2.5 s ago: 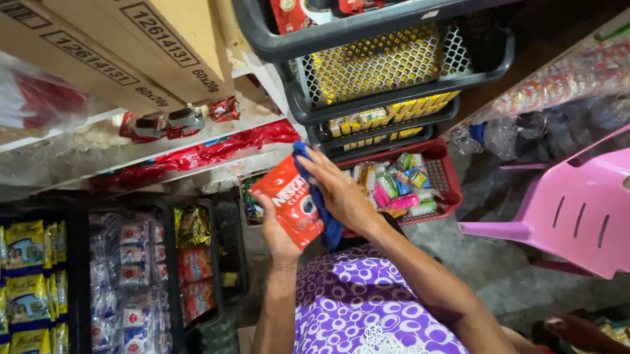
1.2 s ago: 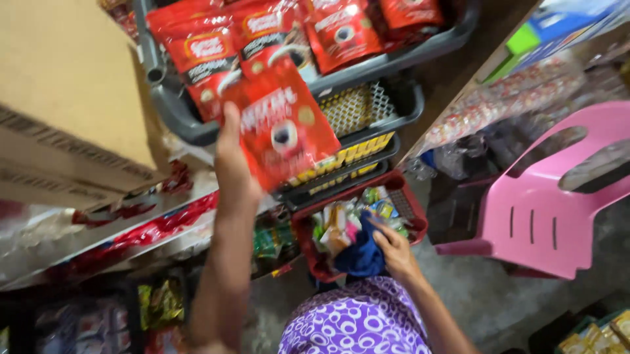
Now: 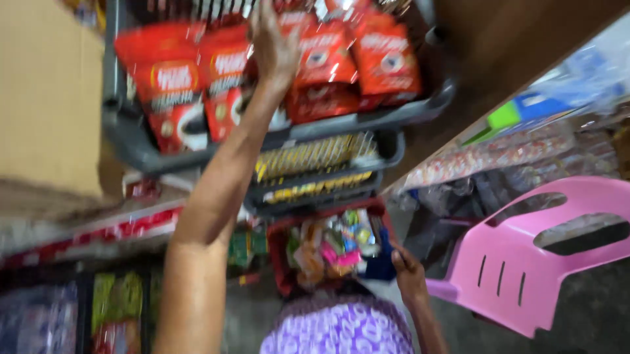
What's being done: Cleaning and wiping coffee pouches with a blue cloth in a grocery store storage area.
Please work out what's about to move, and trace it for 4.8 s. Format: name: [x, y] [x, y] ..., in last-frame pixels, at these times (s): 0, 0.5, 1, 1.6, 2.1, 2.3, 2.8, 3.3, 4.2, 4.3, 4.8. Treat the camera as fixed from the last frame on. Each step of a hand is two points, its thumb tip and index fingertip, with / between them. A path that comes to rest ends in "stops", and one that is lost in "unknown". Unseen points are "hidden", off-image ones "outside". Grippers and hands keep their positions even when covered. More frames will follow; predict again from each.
blue cloth: [380, 260] [397, 252] [312, 270] [281, 286] [272, 273] [260, 270] [301, 275] [317, 277] [327, 254] [327, 253] [318, 245]
red Nescafe Classic coffee pouch: hidden hidden hidden hidden [180, 258] [202, 269] [210, 296] [279, 270] [295, 253] [294, 252] [286, 245]
left hand: [290, 35]/outside [191, 241]/[197, 229] [171, 191]/[155, 182] [181, 184]/[176, 180] [141, 250]/[155, 237] [172, 267]/[185, 262] [183, 281]/[204, 268] [271, 268]/[286, 244] [274, 254]/[303, 230] [268, 251]/[304, 237] [278, 240]/[302, 232]
right hand: [393, 256]/[391, 245] [373, 254]/[368, 243] [315, 268]/[313, 256] [286, 284]/[285, 269] [272, 274]/[272, 259] [263, 267]/[263, 252] [292, 260]/[291, 244] [315, 261]/[313, 244] [321, 248]/[315, 231] [320, 250]/[315, 233] [312, 245]/[307, 226]

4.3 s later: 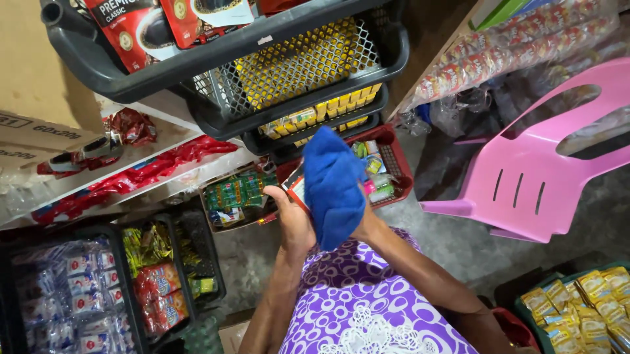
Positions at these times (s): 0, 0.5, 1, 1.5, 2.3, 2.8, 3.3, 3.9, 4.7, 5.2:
blue cloth: [333, 187] [323, 179] [303, 177] [323, 176] [326, 193] [314, 212] [307, 213] [354, 186] [327, 208] [330, 196]
red Nescafe Classic coffee pouch: [296, 187] [289, 181] [288, 181] [287, 180] [273, 183] [289, 166] [289, 163] [287, 178] [286, 180] [287, 201]
left hand: [268, 187]/[307, 171] [279, 177]/[305, 168] [269, 167]/[294, 154] [262, 183]/[287, 159] [236, 181]/[266, 154] [247, 174]/[280, 162] [248, 182]/[276, 166] [242, 192]/[262, 167] [254, 192]/[292, 177] [264, 190]/[273, 156]
right hand: [325, 184]/[318, 168] [316, 179]/[310, 161] [294, 176]/[287, 157] [311, 174]/[303, 155] [310, 201]/[300, 177] [311, 234]/[301, 207] [298, 227]/[293, 209] [312, 193]/[321, 170] [308, 225]/[290, 193] [324, 183]/[305, 191]

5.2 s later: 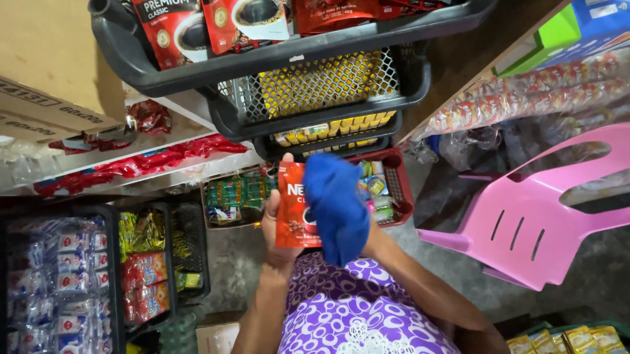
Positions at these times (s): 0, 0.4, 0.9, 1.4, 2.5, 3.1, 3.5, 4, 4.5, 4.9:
blue cloth: [337, 206] [330, 202] [316, 208] [313, 208] [324, 190] [350, 209] [344, 222] [339, 212] [339, 213] [319, 223]
red Nescafe Classic coffee pouch: [294, 205] [304, 224] [286, 231] [282, 211] [292, 203] [297, 200] [279, 188] [281, 186] [279, 188] [285, 179]
left hand: [274, 191]/[287, 158] [287, 193]/[317, 185] [266, 175]/[309, 160] [262, 188]/[292, 171] [276, 198]/[300, 176] [256, 188]/[287, 162] [239, 185]/[263, 161] [249, 194]/[271, 172] [245, 198]/[263, 173] [261, 202]/[282, 180]
right hand: [333, 193]/[313, 198] [314, 216]/[312, 184] [303, 215]/[307, 187] [291, 207]/[297, 185] [302, 193]/[295, 175] [326, 215]/[322, 206] [326, 224]/[332, 190] [321, 223]/[322, 203] [344, 203]/[334, 187] [314, 224]/[305, 213]

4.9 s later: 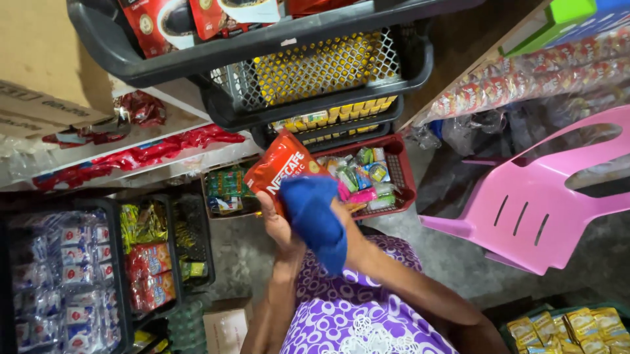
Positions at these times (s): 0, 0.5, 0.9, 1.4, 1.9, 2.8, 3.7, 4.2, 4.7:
blue cloth: [316, 218] [309, 222] [313, 226] [311, 234] [301, 213] [307, 195] [300, 195] [314, 195] [322, 189]
red Nescafe Classic coffee pouch: [282, 172] [285, 171] [287, 175] [289, 178] [310, 163] [271, 190] [264, 190] [265, 192] [277, 197]
left hand: [257, 196]/[278, 173] [252, 181]/[277, 169] [253, 181]/[274, 166] [253, 190]/[272, 164] [269, 205]/[290, 181] [246, 189]/[274, 159] [248, 197]/[281, 167] [235, 191]/[269, 168] [240, 186]/[277, 165]
right hand: [311, 220]/[301, 208] [302, 224]/[287, 219] [303, 238]/[298, 241] [311, 257]/[295, 243] [288, 208]/[285, 201] [279, 211]/[279, 177] [252, 207]/[262, 186] [286, 213]/[277, 195] [296, 209]/[287, 174]

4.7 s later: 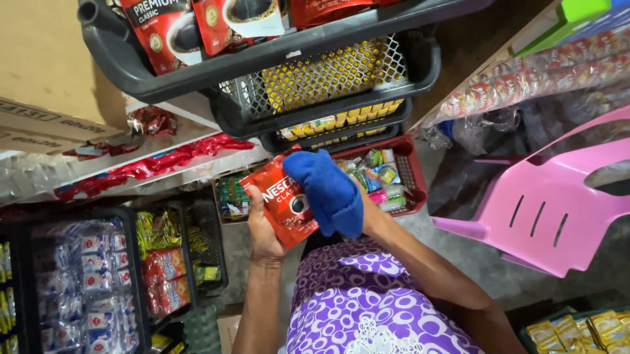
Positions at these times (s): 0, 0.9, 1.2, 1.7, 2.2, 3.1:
blue cloth: [327, 192] [308, 217] [319, 186] [319, 187] [324, 184] [368, 186]
red Nescafe Classic coffee pouch: [282, 200] [278, 174] [291, 201] [294, 205] [298, 203] [313, 158]
left hand: [247, 190]/[282, 169] [254, 190]/[259, 173] [272, 201]/[295, 176] [267, 202]/[287, 174] [291, 195]/[305, 184] [335, 187]/[333, 183]
right hand: [302, 211]/[292, 177] [294, 235]/[286, 205] [295, 201]/[293, 166] [301, 198]/[303, 168] [309, 181]/[308, 157] [347, 205]/[357, 194]

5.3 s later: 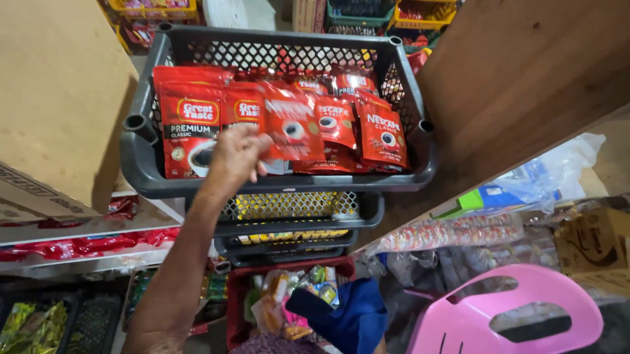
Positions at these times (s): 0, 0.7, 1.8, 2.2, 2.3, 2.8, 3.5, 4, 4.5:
blue cloth: [349, 315] [365, 310] [339, 226] [341, 230] [340, 232] [341, 229] [288, 344] [268, 345] [217, 343]
red Nescafe Classic coffee pouch: [335, 120] [335, 120] [324, 137] [325, 139] [327, 141] [321, 125] stops
red Nescafe Classic coffee pouch: [291, 123] [279, 139] [267, 132] [272, 135] [274, 137] [261, 126] stops
small red coffee pouch: [122, 207] [122, 207] [122, 207] [122, 207] [122, 207] [122, 207] [122, 207] [109, 212] [93, 217]
left hand: [266, 139]/[257, 130] [255, 153]/[244, 143] [244, 136]/[239, 138] [248, 138]/[244, 133] [248, 136]/[244, 132] [218, 192]/[209, 180] [158, 197]/[148, 187] [148, 203]/[162, 184] [137, 230]/[114, 208]
right hand: [306, 304]/[347, 311] [360, 282]/[358, 270] [340, 163]/[335, 157] [335, 169]/[334, 157] [337, 169]/[337, 160] [360, 188]/[360, 171] [263, 334]/[286, 328] outside outside

